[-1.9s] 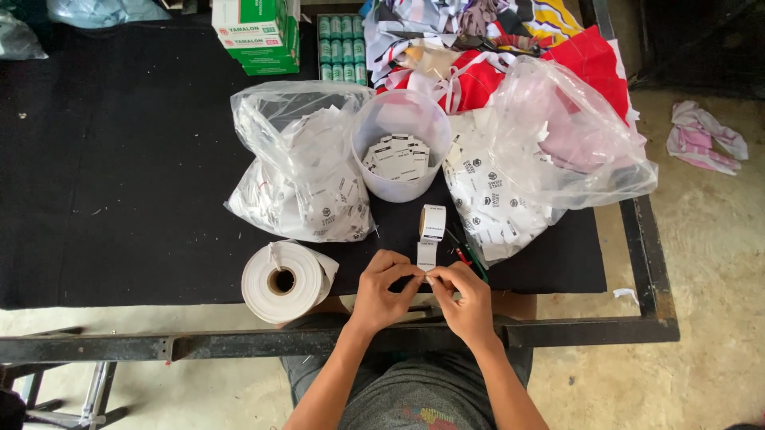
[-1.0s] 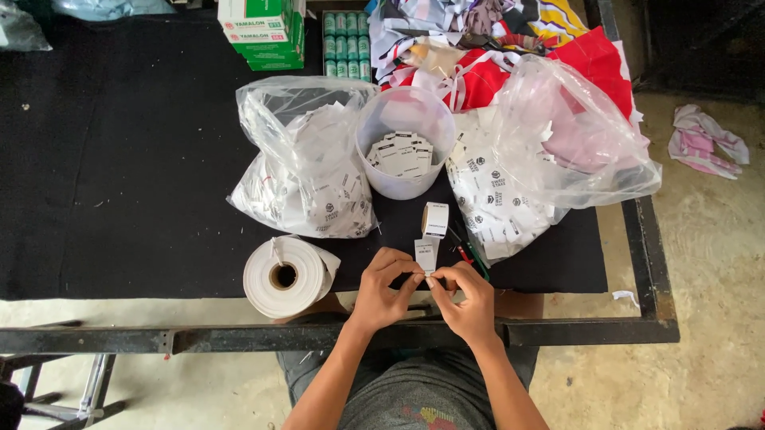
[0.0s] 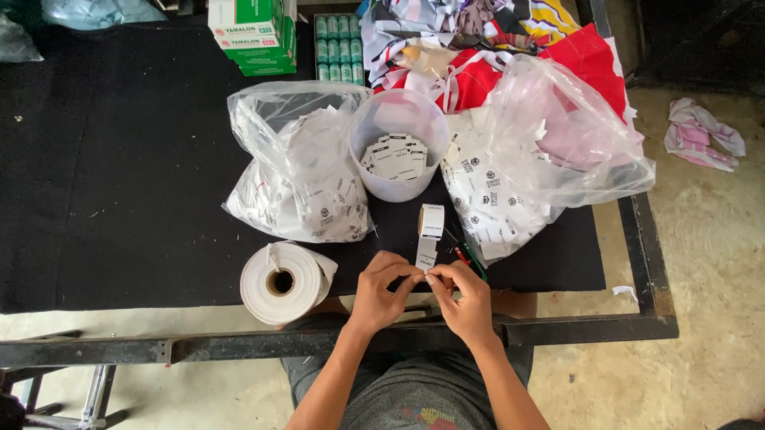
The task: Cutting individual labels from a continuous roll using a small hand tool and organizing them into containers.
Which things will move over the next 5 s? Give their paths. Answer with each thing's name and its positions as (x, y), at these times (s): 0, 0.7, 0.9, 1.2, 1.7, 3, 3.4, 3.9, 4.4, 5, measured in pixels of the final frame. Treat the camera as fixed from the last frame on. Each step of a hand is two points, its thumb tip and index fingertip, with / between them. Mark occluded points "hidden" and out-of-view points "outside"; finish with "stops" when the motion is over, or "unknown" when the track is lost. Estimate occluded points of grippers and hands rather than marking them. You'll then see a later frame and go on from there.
thread snips with red and green handles: (465, 253) (465, 253) (465, 253) (465, 253) (465, 253) (463, 256) (459, 255) (470, 267) (453, 286) (449, 290)
right hand: (429, 274)/(426, 275) (430, 272)/(426, 275) (433, 274)/(428, 276) (429, 274)/(427, 275) (430, 272)/(428, 274) (454, 265)/(458, 255) (469, 262)/(468, 262) (455, 271)/(460, 258) (443, 292)/(442, 278) (439, 293)/(432, 281)

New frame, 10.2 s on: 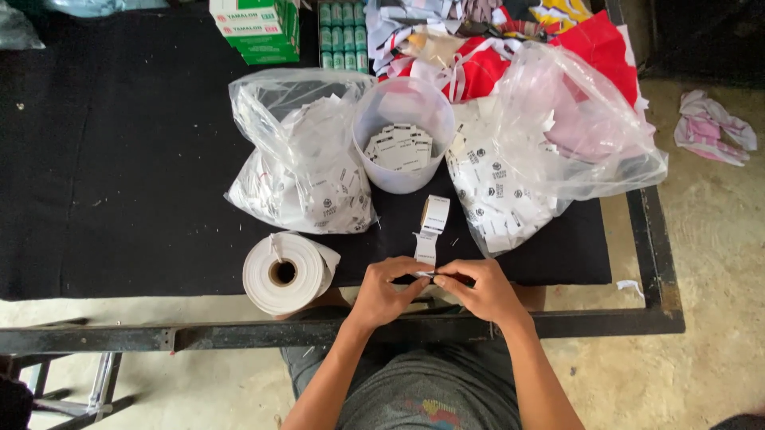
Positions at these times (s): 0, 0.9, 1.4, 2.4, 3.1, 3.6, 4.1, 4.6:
thread snips with red and green handles: (445, 276) (431, 279) (415, 262) (395, 262) (401, 273) stops
left hand: (428, 278)/(435, 267) (431, 281)/(429, 264) (417, 262)/(426, 267) (404, 269)/(401, 250) (408, 275)/(412, 265) stops
right hand: (436, 274)/(428, 275) (427, 273)/(433, 266) (427, 262)/(424, 264) (429, 268)/(428, 261) (425, 276)/(424, 262) (427, 273)/(422, 259) (423, 272)/(416, 259) (421, 271)/(414, 259)

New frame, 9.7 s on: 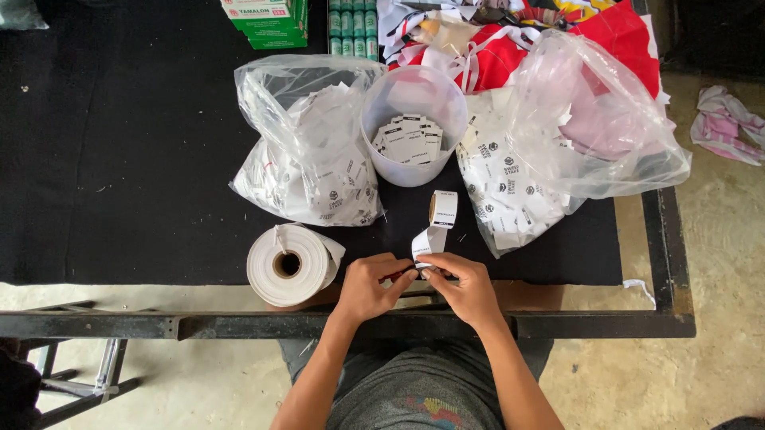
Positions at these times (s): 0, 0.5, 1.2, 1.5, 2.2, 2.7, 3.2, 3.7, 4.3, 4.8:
thread snips with red and green handles: (400, 272) (400, 273) (389, 266) (384, 263) (415, 267) (475, 259) (440, 268) stops
cut white label piece: hidden hidden hidden hidden (427, 276) (421, 273) (413, 271) stops
left hand: (414, 271)/(414, 265) (413, 272)/(415, 265) (402, 263)/(402, 268) (403, 264)/(395, 276) (424, 287)/(417, 285) (423, 272)/(425, 267) (419, 265)/(422, 257) (419, 266)/(422, 264) stops
right hand: (425, 271)/(415, 255) (425, 271)/(415, 254) (427, 268)/(429, 268) (423, 282)/(417, 270) (408, 275)/(411, 261) (471, 254)/(473, 252) (433, 270)/(427, 262) (432, 274)/(427, 271) stops

